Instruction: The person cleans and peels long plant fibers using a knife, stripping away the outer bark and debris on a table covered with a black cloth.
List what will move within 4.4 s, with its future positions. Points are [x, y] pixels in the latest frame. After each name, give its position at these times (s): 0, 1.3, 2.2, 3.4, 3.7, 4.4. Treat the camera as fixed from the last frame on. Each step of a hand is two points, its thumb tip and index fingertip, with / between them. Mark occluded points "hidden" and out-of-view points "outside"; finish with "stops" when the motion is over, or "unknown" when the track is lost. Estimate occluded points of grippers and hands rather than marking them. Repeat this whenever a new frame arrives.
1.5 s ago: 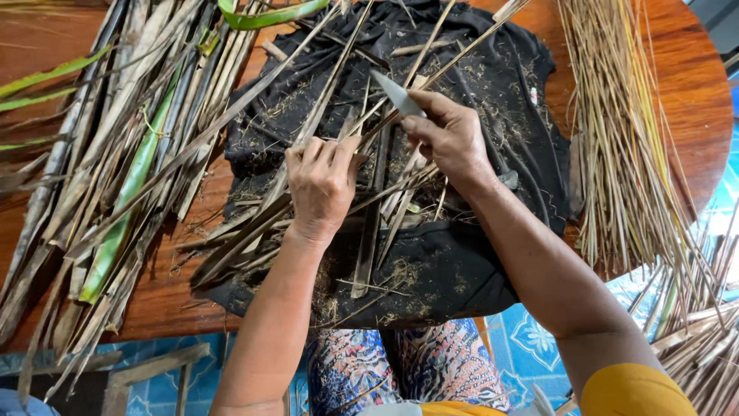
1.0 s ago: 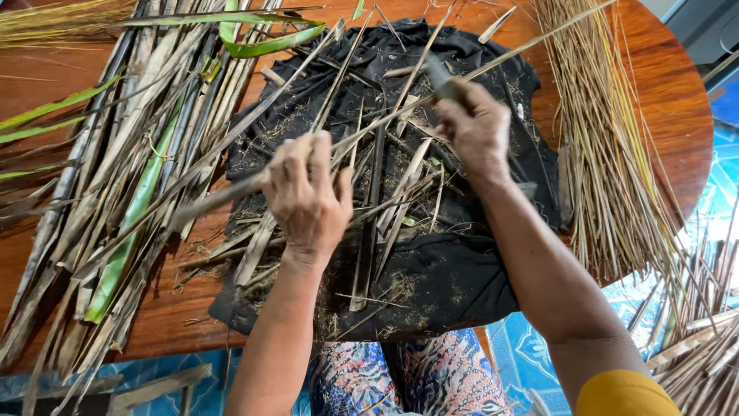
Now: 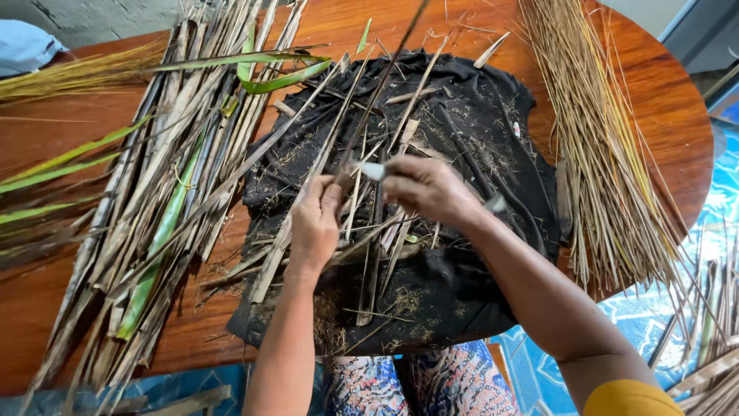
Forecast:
small metal knife: [376, 172] [380, 184] [378, 171] [412, 140] [368, 212] [349, 244]
long dried palm leaf with midrib: [364, 125] [384, 139] [387, 140] [429, 121] [393, 161] [338, 193]
left hand: [333, 188]/[344, 189] [363, 198]/[372, 215] [367, 196]/[382, 204] [380, 182]/[386, 166] [378, 227]/[364, 218] [341, 262]/[356, 267]
right hand: [388, 183]/[375, 178] [392, 189]/[374, 176] [392, 175]/[378, 163] [423, 148]/[413, 136] [380, 215]/[363, 211] [363, 238]/[339, 229]

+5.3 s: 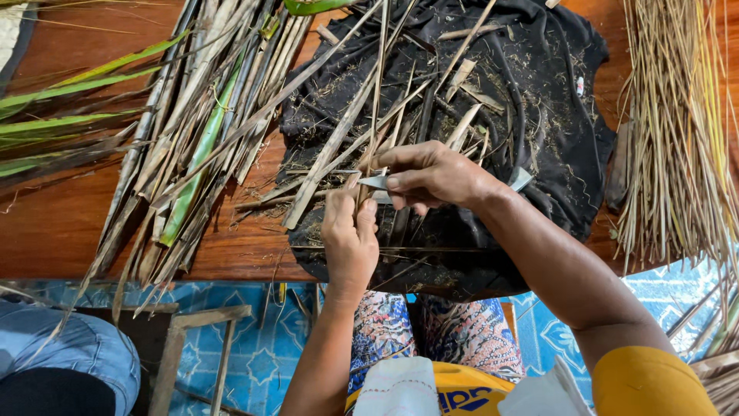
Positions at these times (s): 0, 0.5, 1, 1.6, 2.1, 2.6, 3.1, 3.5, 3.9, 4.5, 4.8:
small metal knife: [379, 183] [383, 186] [389, 161] [383, 170] [375, 184] [375, 187] [374, 194] [381, 199] [378, 194] [372, 192] [406, 119]
long dried palm leaf with midrib: [375, 127] [375, 127] [398, 118] [368, 124] [354, 134] [363, 135] [371, 132] [393, 140] [381, 141] [394, 144] [400, 153]
left hand: [364, 198]/[361, 189] [367, 198]/[375, 202] [365, 198]/[363, 170] [359, 199]/[362, 187] [350, 196]/[355, 189] [356, 198]/[355, 196] [358, 197]/[360, 198] [371, 203]/[378, 208] [372, 206]/[379, 210] [375, 208]/[376, 217] [377, 232]/[380, 240]
right hand: [391, 182]/[371, 172] [400, 187]/[376, 172] [398, 164]/[386, 155] [398, 177]/[380, 163] [387, 190]/[370, 178] [386, 193]/[372, 182] [384, 195]/[362, 172] [391, 198]/[371, 191] [389, 191]/[373, 185] [387, 190]/[374, 185] [421, 125]/[411, 125]

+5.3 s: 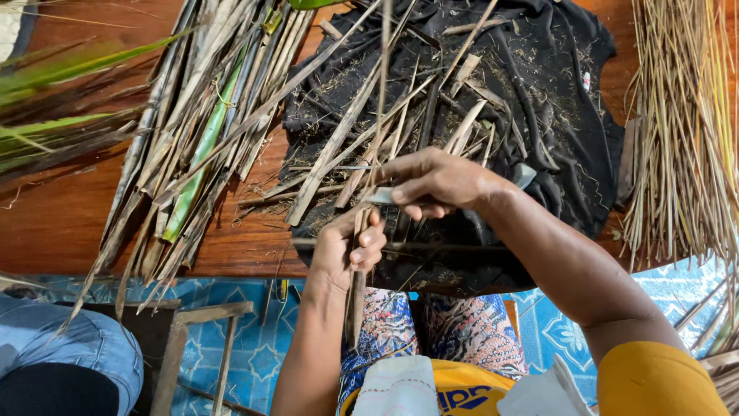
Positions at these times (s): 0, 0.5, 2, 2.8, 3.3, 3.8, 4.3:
small metal knife: [385, 196] [413, 143] [390, 203] [376, 209] [413, 130] [405, 126] [389, 168]
long dried palm leaf with midrib: [376, 150] [418, 158] [396, 152] [398, 150] [395, 158] [393, 154] [395, 149]
left hand: [366, 215]/[376, 218] [388, 233]/[390, 237] [373, 218]/[385, 229] [361, 224]/[373, 231] [357, 230]/[362, 228] [360, 234]/[360, 234] [367, 225]/[365, 226]
right hand: [399, 195]/[368, 184] [429, 141]/[419, 146] [401, 202]/[394, 208] [390, 204]/[374, 206] [427, 132]/[421, 137] [422, 130]/[407, 124] [402, 164]/[390, 166]

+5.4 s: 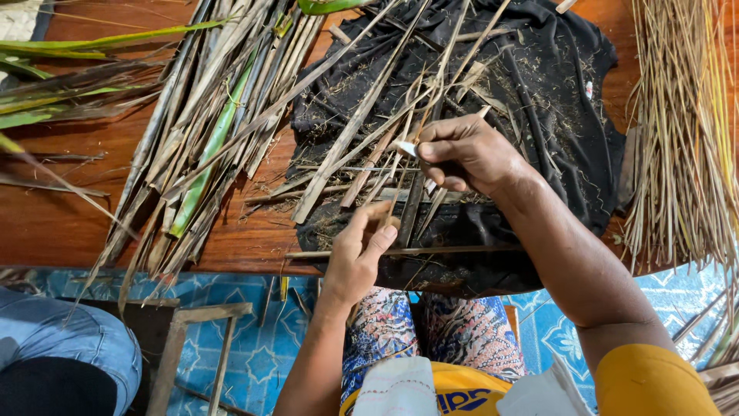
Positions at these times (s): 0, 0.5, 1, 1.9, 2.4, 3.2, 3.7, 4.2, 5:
small metal knife: [410, 149] [445, 101] [379, 206] [384, 185] [386, 179] [557, 65] [597, 83] [379, 147] [382, 183]
long dried palm leaf with midrib: [421, 133] [420, 148] [387, 147] [395, 130] [395, 130] [433, 124] [426, 128] [353, 150] [392, 140]
left hand: [393, 227]/[392, 204] [377, 236]/[387, 226] [379, 219]/[380, 218] [378, 199]/[383, 197] [372, 195]/[377, 194] [300, 226]/[309, 232] [225, 210]/[229, 213] [327, 201]/[334, 201] [378, 208]/[389, 211]
right hand: [422, 148]/[419, 154] [455, 113]/[459, 118] [392, 204]/[370, 200] [396, 183]/[390, 186] [400, 176]/[382, 172] [567, 58]/[550, 43] [607, 70]/[606, 55] [395, 166]/[369, 152] [394, 182]/[380, 180]

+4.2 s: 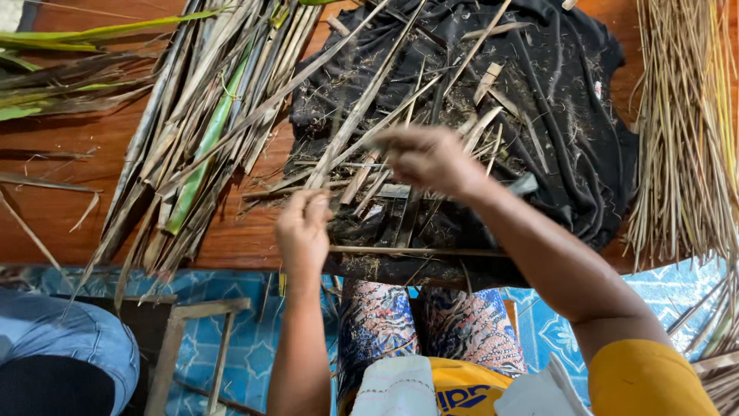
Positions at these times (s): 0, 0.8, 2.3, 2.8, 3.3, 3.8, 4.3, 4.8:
small metal knife: [379, 141] [382, 178] [368, 209] [428, 79] [366, 199] [403, 118] [369, 201] [381, 173]
long dried palm leaf with midrib: [352, 144] [391, 134] [383, 149] [404, 141] [383, 143] [383, 141] [393, 140] [389, 149]
left hand: [325, 197]/[332, 196] [378, 204]/[389, 207] [358, 228]/[367, 224] [358, 252]/[366, 252] [363, 223]/[367, 220] [355, 234]/[360, 231] [365, 223]/[369, 223] [348, 242]/[346, 239]
right hand: [395, 161]/[369, 146] [394, 177]/[379, 175] [377, 206]/[359, 204] [443, 89]/[425, 83] [380, 195]/[365, 197] [415, 118]/[400, 114] [383, 197]/[371, 199] [390, 173]/[373, 158]

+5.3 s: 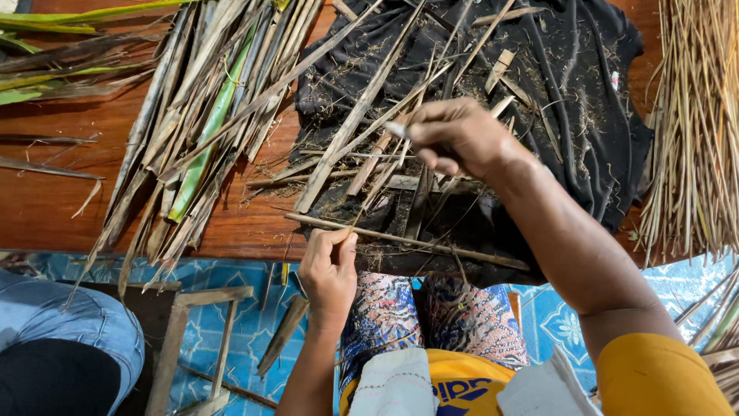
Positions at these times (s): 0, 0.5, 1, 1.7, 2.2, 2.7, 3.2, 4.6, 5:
small metal knife: [398, 131] [377, 163] [363, 170] [360, 194] [358, 188] [372, 145] [369, 150] [433, 26] [352, 150]
long dried palm leaf with midrib: [406, 136] [379, 130] [375, 128] [364, 131] [373, 129] [379, 134] [385, 118] [424, 74] [363, 111]
left hand: [353, 233]/[350, 234] [343, 222]/[347, 217] [347, 218]/[348, 220] [347, 226]/[353, 223] [345, 230]/[348, 227] [352, 245]/[360, 244] [358, 201]/[364, 199] [449, 187]/[439, 144] [361, 177]/[342, 148]
right hand: [415, 131]/[408, 141] [392, 161]/[371, 164] [376, 170]/[368, 171] [372, 191]/[357, 192] [370, 188]/[351, 189] [383, 144]/[383, 150] [381, 147]/[374, 153] [437, 30]/[423, 30] [362, 151]/[359, 152]

